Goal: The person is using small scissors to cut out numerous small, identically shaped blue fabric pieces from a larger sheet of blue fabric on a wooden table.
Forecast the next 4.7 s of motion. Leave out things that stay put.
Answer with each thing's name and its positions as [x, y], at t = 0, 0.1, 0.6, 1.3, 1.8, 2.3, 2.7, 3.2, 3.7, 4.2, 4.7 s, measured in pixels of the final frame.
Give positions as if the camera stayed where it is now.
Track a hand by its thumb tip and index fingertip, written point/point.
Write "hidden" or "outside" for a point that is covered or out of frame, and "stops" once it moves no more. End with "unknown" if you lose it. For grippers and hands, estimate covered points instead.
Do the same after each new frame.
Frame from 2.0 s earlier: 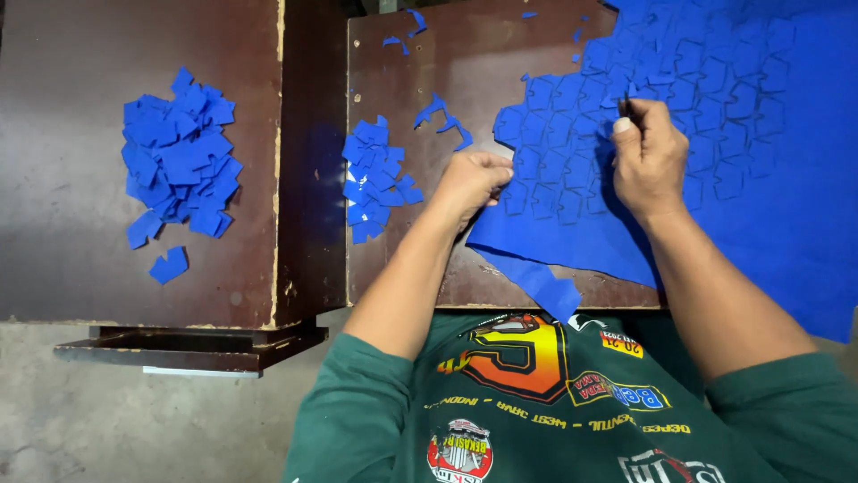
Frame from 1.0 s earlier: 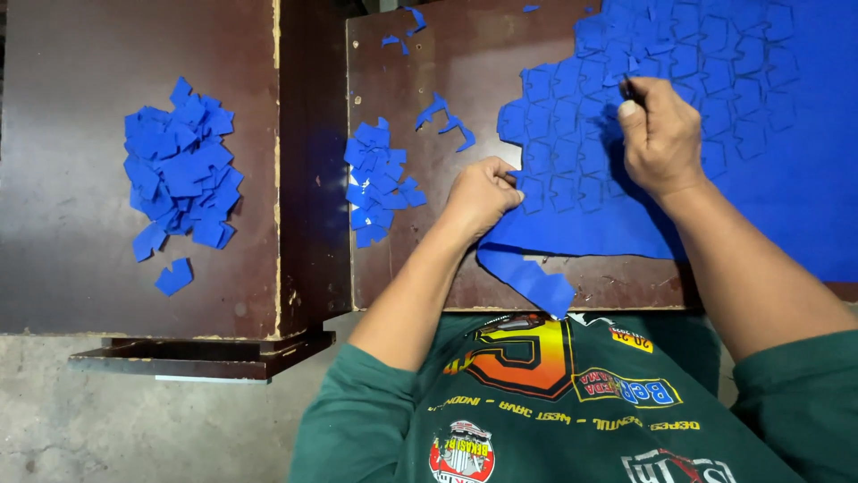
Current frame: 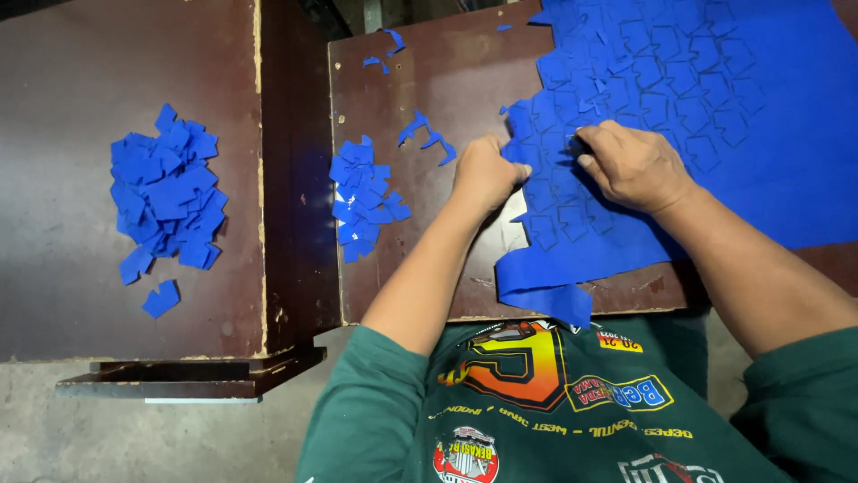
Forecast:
large blue fabric sheet: [690, 114] [691, 114] [677, 126] [663, 108] [674, 90] [665, 99] [662, 102] [624, 95] [617, 95] [637, 60] [648, 56]
small red-handled scissors: [579, 144] [586, 140] [537, 236] [550, 239] [577, 179] [562, 213] [562, 225] [606, 161] [606, 159] [591, 232] [592, 217]
left hand: [523, 176]/[507, 166] [519, 170]/[515, 171] [507, 174]/[504, 178] [514, 194]/[510, 189] [507, 137]/[517, 96] [555, 147]/[544, 122] [592, 125]/[559, 117] [514, 179]/[488, 144] [530, 196]/[518, 200] [564, 156]/[555, 167] [579, 149]/[568, 167]
right hand: [579, 155]/[578, 133] [583, 154]/[581, 131] [522, 205]/[514, 218] [537, 210]/[526, 217] [576, 188]/[589, 184] [564, 223]/[572, 202] [564, 231]/[565, 212] [611, 164]/[608, 148] [606, 167]/[611, 151] [591, 203]/[569, 202] [597, 188]/[574, 190]

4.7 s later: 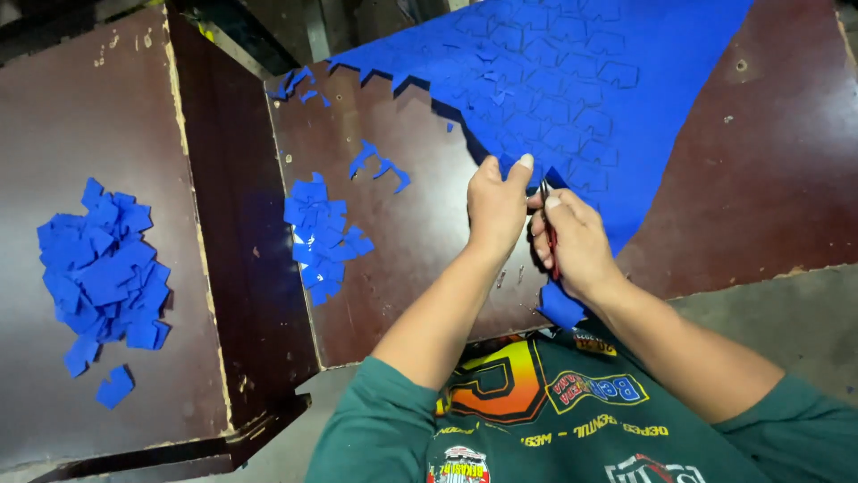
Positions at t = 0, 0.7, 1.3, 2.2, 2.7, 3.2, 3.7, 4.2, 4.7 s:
large blue fabric sheet: [576, 64] [574, 68] [576, 72] [577, 74] [575, 76] [577, 76] [578, 76] [582, 78] [586, 81]

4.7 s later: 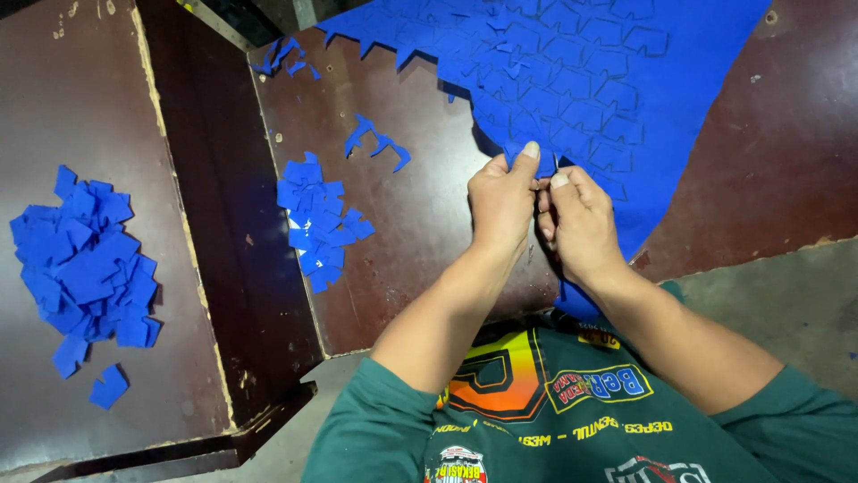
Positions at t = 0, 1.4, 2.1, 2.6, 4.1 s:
large blue fabric sheet: [603, 40] [602, 27] [604, 32] [602, 35] [634, 101]
small red-handled scissors: [555, 199] [553, 175] [554, 177] [582, 77] [520, 226]
left hand: [533, 150]/[538, 169] [530, 138]/[538, 149] [533, 140]/[540, 151] [523, 144]/[524, 157] [474, 175]/[478, 178]
right hand: [556, 177]/[537, 193] [554, 159]/[539, 181] [554, 156]/[539, 180] [592, 80]/[582, 72] [509, 197]/[496, 212]

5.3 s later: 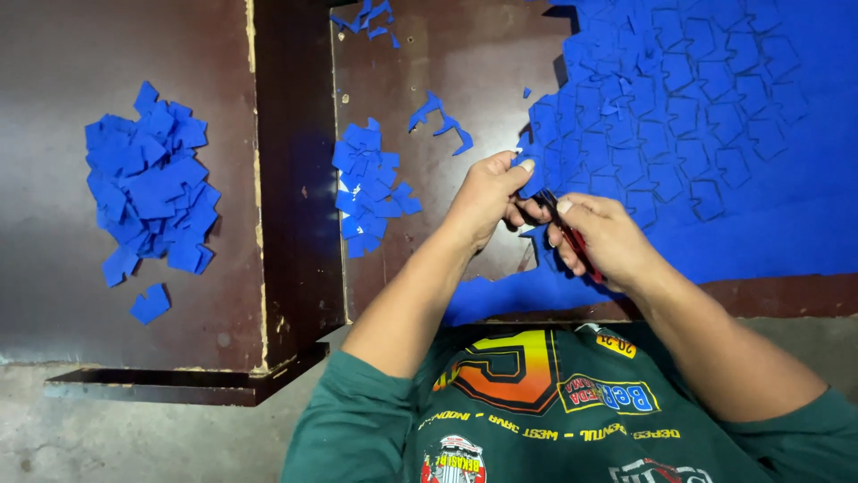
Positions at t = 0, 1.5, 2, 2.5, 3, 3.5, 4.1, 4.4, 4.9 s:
large blue fabric sheet: [711, 123] [695, 116] [697, 119] [699, 120] [698, 121] [696, 121] [690, 116] [689, 115] [679, 111]
small red-handled scissors: [568, 235] [559, 220] [563, 223] [562, 224] [559, 217] [556, 214] [552, 209] stops
left hand: [534, 167]/[539, 177] [527, 170]/[532, 179] [531, 169]/[535, 179] [529, 170]/[531, 181] [530, 171]/[532, 183] [531, 172]/[531, 186] [531, 174]/[530, 187] [529, 182]/[531, 194] [527, 186]/[532, 195]
right hand: [554, 200]/[546, 229] [552, 198]/[543, 218] [556, 194]/[542, 214] [557, 195]/[542, 215] [556, 195]/[540, 213] [555, 196]/[541, 212] [550, 191]/[538, 211] [549, 192]/[540, 221] [546, 191]/[538, 221]

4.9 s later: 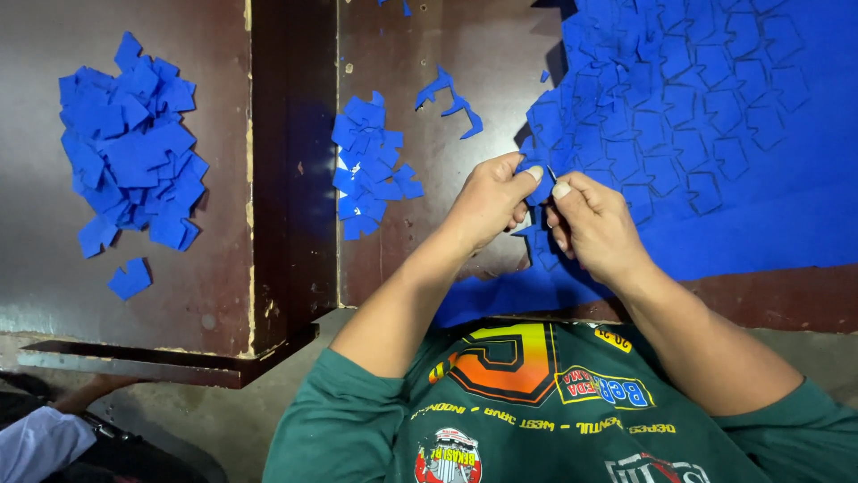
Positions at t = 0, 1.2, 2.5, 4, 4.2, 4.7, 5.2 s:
large blue fabric sheet: [711, 110] [702, 110] [692, 105] [735, 159] [740, 146] [776, 140] [781, 162]
small red-handled scissors: [559, 201] [556, 200] [550, 196] [627, 199] [637, 173] [605, 126] [673, 96]
left hand: [539, 177]/[543, 188] [533, 175]/[537, 187] [536, 179]/[533, 195] [543, 126]/[540, 140] [540, 118]/[541, 132] [552, 69]/[553, 65] [595, 118]/[589, 119]
right hand: [559, 185]/[547, 216] [553, 183]/[543, 213] [548, 179]/[543, 208] [650, 186]/[652, 187] [629, 175]/[638, 168] [596, 144]/[627, 133] [659, 74]/[650, 87]

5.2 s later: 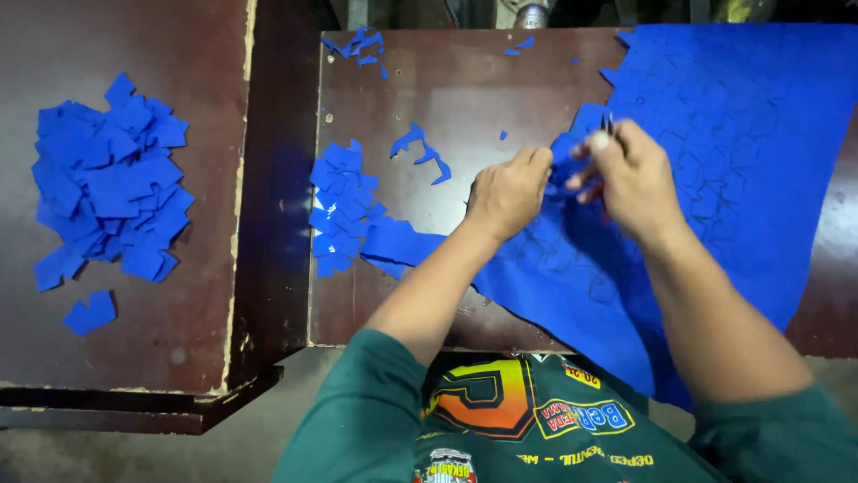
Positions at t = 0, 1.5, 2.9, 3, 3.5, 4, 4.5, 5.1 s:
large blue fabric sheet: [690, 208] [664, 189] [663, 187] [663, 187] [659, 188] [657, 184] [654, 181] [650, 175]
small red-handled scissors: [606, 154] [543, 198] [531, 193] [530, 192] [532, 196] [525, 188] stops
left hand: [546, 170]/[541, 170] [500, 145]/[505, 146] [495, 142]/[499, 140] [493, 142]/[498, 140] [495, 142]/[498, 141] [495, 145]/[497, 144] [497, 147]/[499, 147] [490, 151]/[498, 145]
right hand: [594, 137]/[588, 146] [538, 172]/[525, 160] [522, 167]/[507, 178] [519, 168]/[507, 178] [520, 171]/[512, 182] [520, 167]/[508, 178] stops

